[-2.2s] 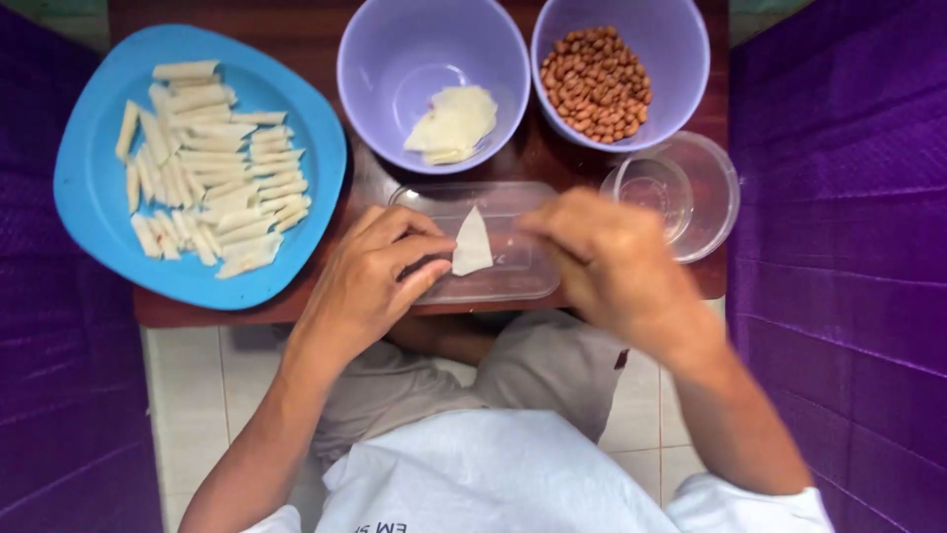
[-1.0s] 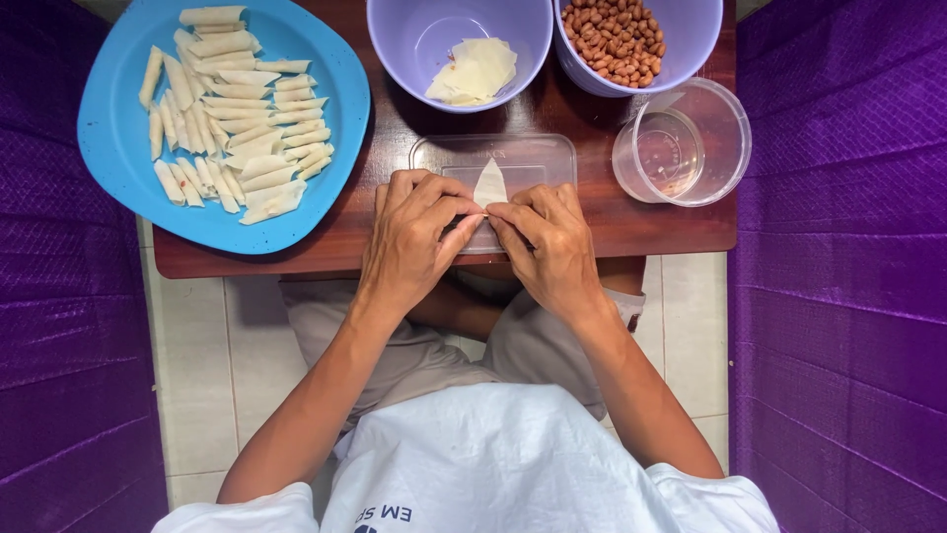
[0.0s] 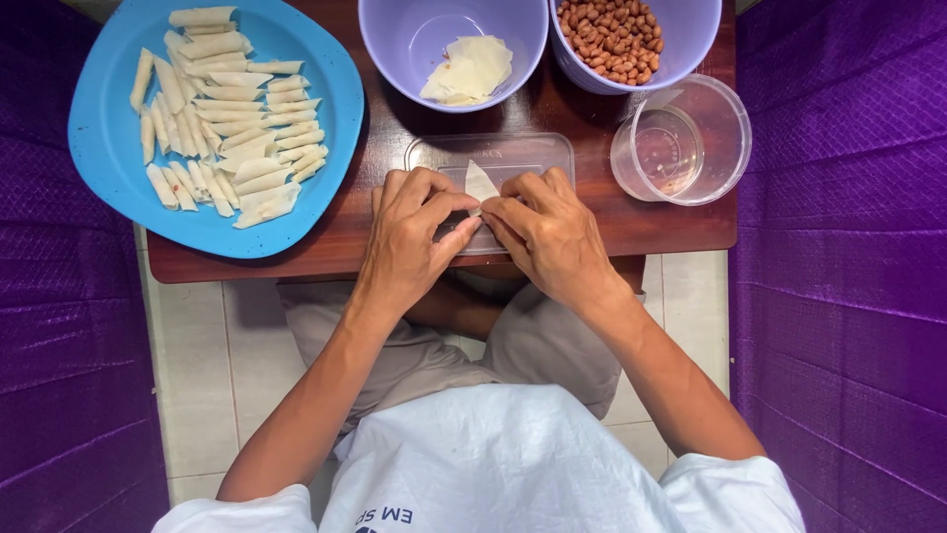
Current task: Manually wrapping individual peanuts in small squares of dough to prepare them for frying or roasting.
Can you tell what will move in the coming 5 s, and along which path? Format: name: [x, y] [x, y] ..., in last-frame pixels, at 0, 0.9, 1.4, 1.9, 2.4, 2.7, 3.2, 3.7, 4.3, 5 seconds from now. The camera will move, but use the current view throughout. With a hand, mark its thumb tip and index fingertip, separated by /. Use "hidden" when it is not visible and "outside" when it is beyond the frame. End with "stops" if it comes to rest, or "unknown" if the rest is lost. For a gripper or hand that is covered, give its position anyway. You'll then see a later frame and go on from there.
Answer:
triangular dough wrapper: [479, 188] [477, 190] [476, 184] [478, 182] [479, 179] [479, 177] [480, 177] [480, 175] [496, 204] [505, 243]
left hand: [479, 220]/[475, 209] [473, 213]/[471, 213] [473, 210]/[471, 208] [475, 205]/[473, 202] [475, 198]/[470, 199] [476, 198]/[472, 197] [475, 190]/[473, 189] [476, 186]/[473, 187] [458, 200]/[474, 183] [512, 263]/[508, 239]
right hand: [490, 208]/[488, 208] [487, 210]/[487, 212] [487, 199]/[485, 202] [482, 194]/[484, 197] [483, 193]/[483, 191] [486, 186]/[486, 190] [485, 184]/[485, 186] [485, 183]/[485, 185] [503, 212]/[497, 213] [515, 236]/[503, 241]

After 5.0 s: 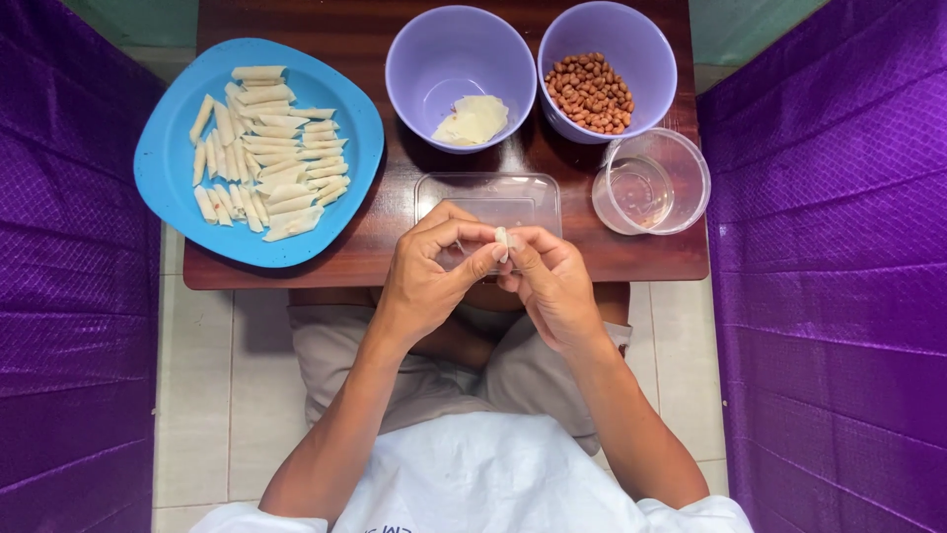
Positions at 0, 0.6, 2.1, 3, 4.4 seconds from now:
triangular dough wrapper: [502, 243] [575, 226] [553, 233] [527, 272] hidden
left hand: [508, 252]/[505, 233] [578, 232]/[571, 227] [562, 236]/[554, 233] [540, 287]/[523, 247] [143, 148]/[169, 156]
right hand: [511, 237]/[500, 243] [669, 172]/[658, 202] [592, 253]/[608, 199] [541, 291]/[606, 202] [232, 165]/[165, 121]

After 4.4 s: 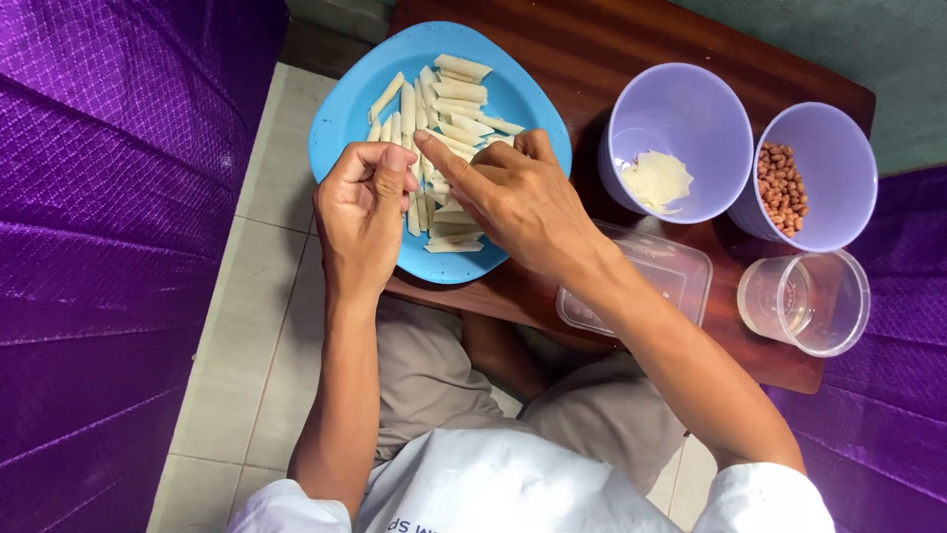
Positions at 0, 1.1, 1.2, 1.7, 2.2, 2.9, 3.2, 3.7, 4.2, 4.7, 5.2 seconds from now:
square dough wrapper: hidden hidden hidden [603, 195] [655, 211] [624, 292] [617, 297] stops
left hand: [401, 157]/[412, 166] [474, 171]/[479, 178] [561, 179]/[567, 191] [643, 200]/[639, 217] [729, 243]/[721, 189] [671, 309]/[672, 298] [656, 312]/[660, 305] [673, 305]/[676, 298] [669, 299]/[678, 295] [675, 304]/[685, 293] [680, 306]/[679, 301]
right hand: [457, 188]/[428, 133] [721, 132]/[733, 85] [705, 188]/[696, 167] [652, 211]/[648, 207] [738, 252]/[727, 227] [685, 312]/[678, 297] [675, 312]/[674, 300] [664, 312]/[679, 289] [676, 307]/[671, 288] [674, 308]/[678, 282] [699, 304]/[707, 266]

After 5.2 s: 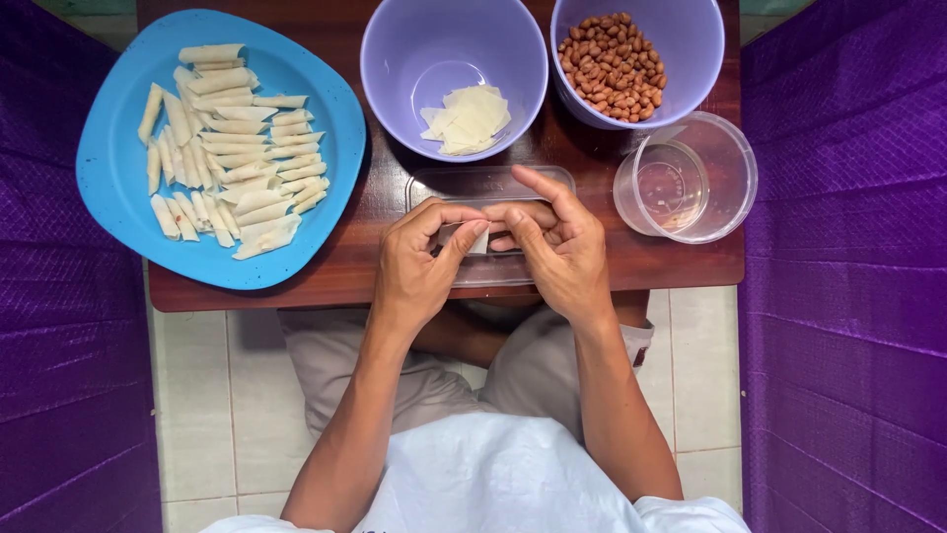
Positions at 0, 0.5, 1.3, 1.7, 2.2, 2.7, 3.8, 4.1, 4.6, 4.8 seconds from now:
square dough wrapper: [479, 238] [489, 227] [508, 233] [508, 233] [508, 233] [496, 230] [496, 221] stops
left hand: [485, 222]/[487, 216] [500, 256]/[504, 243] [472, 226]/[479, 218] [500, 231]/[509, 211] [602, 148]/[620, 116] [490, 253]/[496, 236] [494, 246]/[494, 244] stops
right hand: [513, 212]/[512, 167] [520, 237]/[510, 215] [537, 231]/[532, 222] [677, 110]/[680, 86] [633, 98]/[622, 84] [538, 243]/[519, 247] [503, 244]/[496, 229] [504, 246]/[497, 245] [503, 232]/[501, 234] [504, 234]/[499, 236]

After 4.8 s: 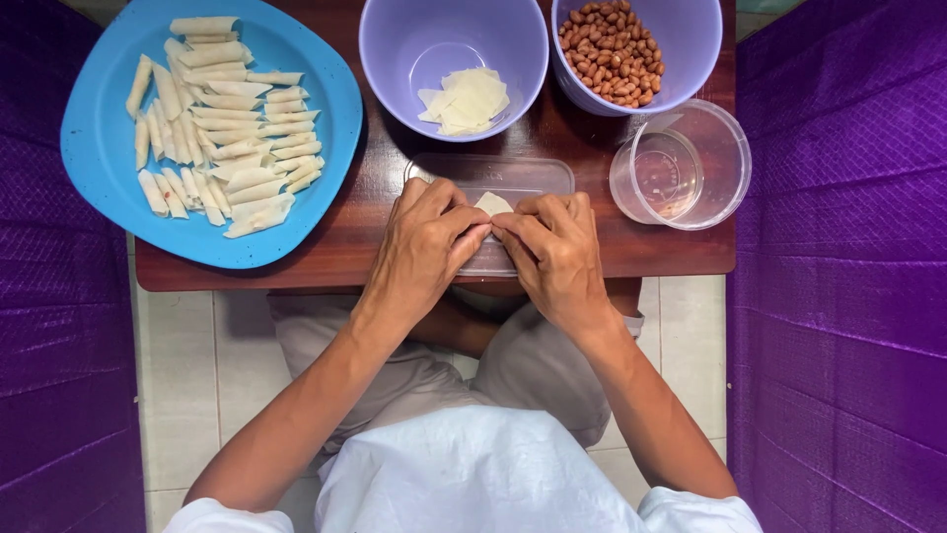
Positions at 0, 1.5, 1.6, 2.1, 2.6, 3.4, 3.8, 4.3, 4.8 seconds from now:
square dough wrapper: [493, 207] [489, 207] [487, 207] [499, 206] [499, 218] [506, 258] [515, 269] [512, 229] [557, 212]
left hand: [487, 227]/[486, 228] [485, 217]/[482, 216] [487, 218]/[483, 221] [496, 224]/[486, 226] [495, 255]/[502, 237] [512, 267]/[513, 254] [499, 289]/[511, 271] [512, 249]/[520, 231] [577, 225]/[569, 212]
right hand: [499, 222]/[494, 224] [495, 212]/[494, 215] [494, 213]/[495, 218] [503, 222]/[500, 224] [499, 239]/[498, 224] [515, 277]/[522, 258] [514, 293]/[517, 226] [544, 260]/[550, 176] [687, 165]/[673, 204]

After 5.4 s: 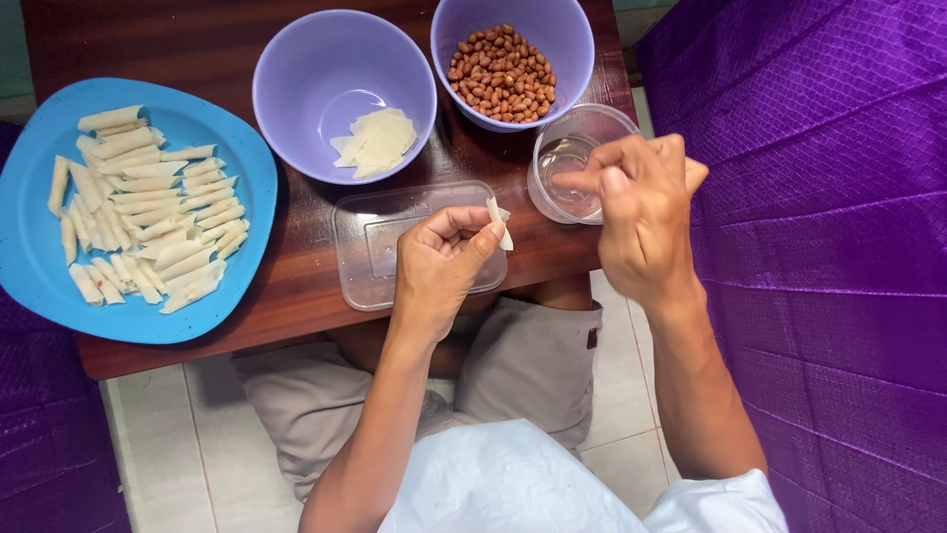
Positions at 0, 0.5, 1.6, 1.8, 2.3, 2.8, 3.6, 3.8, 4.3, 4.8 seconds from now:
square dough wrapper: [500, 224] [495, 236] [475, 246] [471, 250] [437, 253] [319, 302] [98, 151] [114, 153] [147, 158] [147, 158]
left hand: [503, 229]/[494, 218] [500, 241]/[494, 227] [485, 266]/[468, 250] [481, 268]/[465, 252] [442, 273]/[427, 255] [334, 317]/[314, 294] [51, 260]/[21, 245] [22, 252]/[8, 237] [50, 257]/[45, 240] [348, 268]/[339, 240]
right hand: [610, 167]/[558, 190] [543, 270]/[495, 234] [495, 271]/[511, 220] [487, 281]/[501, 234] [473, 280]/[484, 232] [316, 326]/[306, 236] [131, 147]/outside [140, 135]/[13, 78] [130, 90]/[48, 16] [422, 263]/[408, 235]

